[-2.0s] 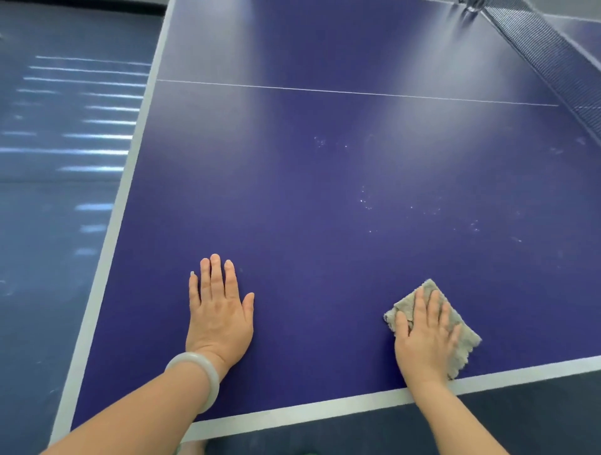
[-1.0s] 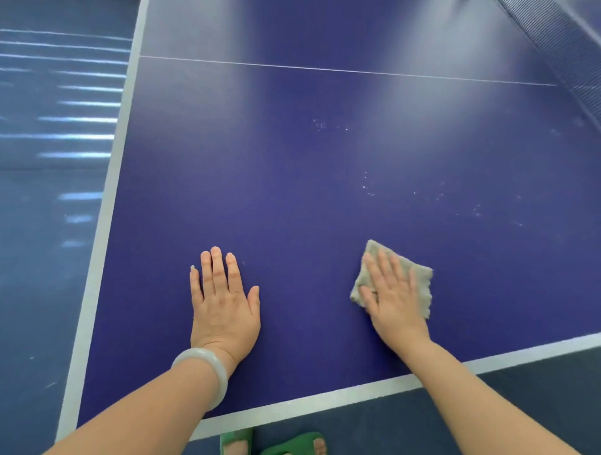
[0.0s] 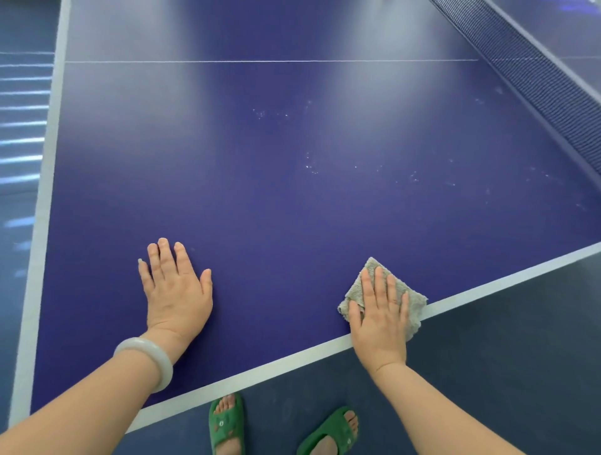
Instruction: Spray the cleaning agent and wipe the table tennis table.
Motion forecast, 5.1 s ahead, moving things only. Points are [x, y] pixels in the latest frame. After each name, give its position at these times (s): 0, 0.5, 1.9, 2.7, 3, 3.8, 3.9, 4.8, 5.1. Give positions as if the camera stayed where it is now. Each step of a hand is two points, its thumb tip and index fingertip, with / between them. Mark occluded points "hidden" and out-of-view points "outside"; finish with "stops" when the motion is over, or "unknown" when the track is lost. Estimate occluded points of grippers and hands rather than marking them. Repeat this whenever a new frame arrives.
grey folded cloth: [382, 300] [430, 280] [401, 275] [493, 253] [410, 271] [475, 244] [495, 235] [404, 195] [452, 181]
left hand: [202, 273]/[173, 247] [325, 252]/[292, 228] [320, 252]/[290, 235] [320, 254]/[291, 233] [320, 253]/[291, 233] [372, 228]/[342, 206] [377, 226]/[345, 207] [373, 228]/[340, 214] [372, 228]/[340, 216]
right hand: [357, 301]/[370, 271] [409, 289]/[407, 259] [383, 294]/[370, 261] [470, 247]/[476, 228] [388, 280]/[377, 253] [463, 249]/[450, 227] [481, 234]/[473, 215] [389, 201]/[381, 179] [435, 175]/[441, 159]

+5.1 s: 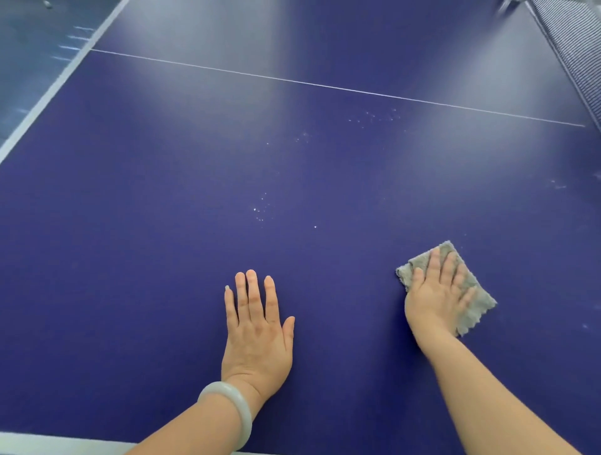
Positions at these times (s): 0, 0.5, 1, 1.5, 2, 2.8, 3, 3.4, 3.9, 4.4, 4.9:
grey folded cloth: [446, 287] [402, 228] [438, 296] [460, 342] [491, 344] [575, 409] [574, 404] outside outside outside outside
left hand: [288, 315]/[263, 282] [287, 314]/[262, 280] [289, 313]/[262, 279] [287, 313]/[261, 280] [411, 311]/[389, 271] [420, 315]/[387, 278] [421, 316]/[388, 279] [421, 317]/[386, 279] [459, 328]/[425, 293] [460, 331]/[424, 303] [461, 327]/[427, 301]
right hand: [424, 271]/[443, 252] [380, 223]/[389, 200] [424, 294]/[426, 263] [434, 346]/[434, 309] [467, 340]/[475, 306] [550, 402]/[544, 366] [545, 381]/[570, 358] outside [593, 433]/[593, 394] outside outside

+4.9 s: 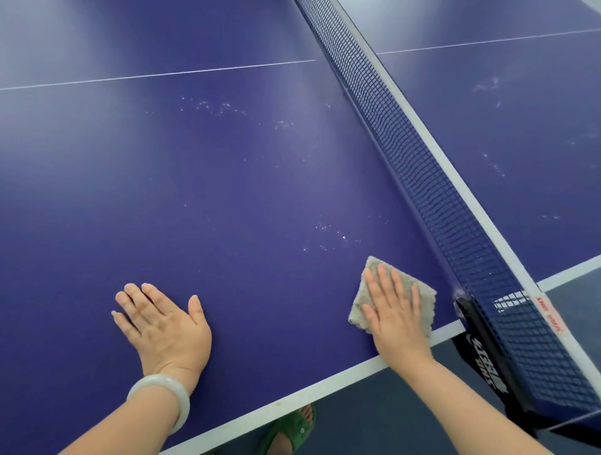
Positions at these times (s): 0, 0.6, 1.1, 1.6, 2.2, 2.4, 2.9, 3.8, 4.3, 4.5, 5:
grey folded cloth: [393, 300] [396, 261] [350, 246] [300, 254] [311, 270] [354, 306] [290, 231] [188, 262] [307, 237] [310, 231] [382, 203]
left hand: [187, 302]/[138, 292] [189, 301]/[139, 292] [190, 300]/[140, 291] [190, 299]/[141, 290] [191, 300]/[143, 288] [156, 309]/[129, 287] [115, 309]/[84, 290] [114, 309]/[86, 290] [134, 310]/[109, 286] [213, 261]/[192, 235] [252, 187]/[220, 174]
right hand: [372, 302]/[375, 270] [372, 260]/[381, 231] [329, 252]/[330, 221] [278, 266]/[273, 234] [291, 274]/[295, 243] [329, 293]/[351, 270] [264, 225]/[280, 202] [167, 278]/[159, 248] [285, 237]/[296, 207] [290, 240]/[290, 209] [365, 203]/[369, 179]

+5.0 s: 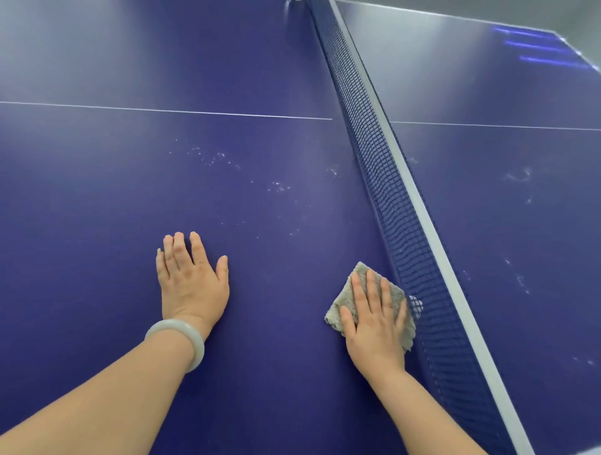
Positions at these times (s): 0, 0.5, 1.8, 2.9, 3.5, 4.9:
grey folded cloth: [371, 310] [346, 229] [224, 146] [341, 202] [338, 224] [291, 279]
left hand: [220, 259]/[188, 236] [217, 259]/[188, 240] [217, 254]/[188, 246] [218, 258]/[188, 239] [219, 258]/[188, 237] [201, 261]/[181, 236]
right hand: [349, 307]/[361, 273] [323, 229]/[332, 201] [195, 152]/[200, 130] [319, 192]/[339, 176] [313, 216]/[331, 196] [265, 287]/[277, 251]

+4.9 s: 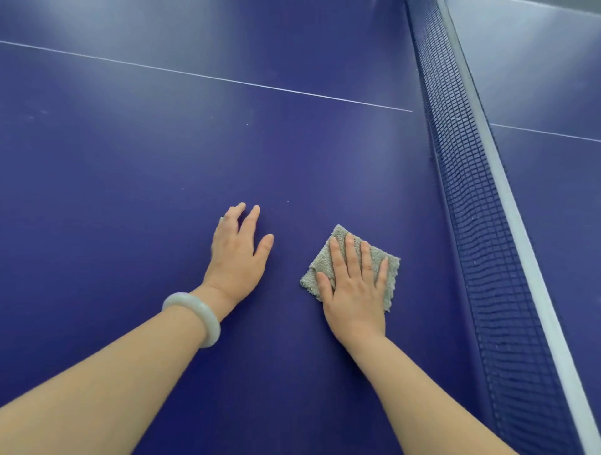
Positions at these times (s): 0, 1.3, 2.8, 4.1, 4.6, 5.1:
grey folded cloth: [351, 270] [295, 254] [287, 193] [229, 114] [263, 145] [287, 172]
left hand: [265, 234]/[250, 206] [163, 242]/[122, 225] [102, 169]/[82, 146] stops
right hand: [324, 272]/[339, 239] [268, 256]/[282, 226] [267, 180]/[292, 164] [202, 102]/[227, 91] [239, 133]/[264, 119] [264, 161]/[287, 144]

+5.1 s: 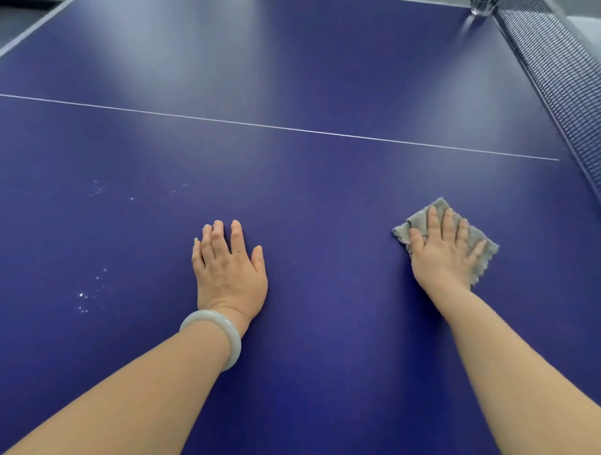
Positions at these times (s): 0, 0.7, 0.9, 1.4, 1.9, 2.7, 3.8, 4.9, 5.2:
grey folded cloth: [445, 242] [341, 246] [324, 250] [403, 300] [425, 376] [470, 376] [304, 339] [224, 261] [313, 209]
left hand: [253, 247]/[229, 223] [243, 288]/[221, 256] [238, 340]/[217, 292] [240, 334]/[219, 293] [238, 334]/[217, 294] [239, 335]/[219, 293] [52, 304]/[31, 275] [50, 230]/[28, 207] [47, 222]/[30, 203]
right hand: [418, 230]/[439, 209] [310, 248]/[324, 216] [290, 255]/[298, 222] [369, 298]/[380, 261] [388, 386]/[390, 332] [438, 374]/[447, 331] [273, 328]/[301, 294] [198, 265]/[219, 232] [297, 194]/[315, 179]

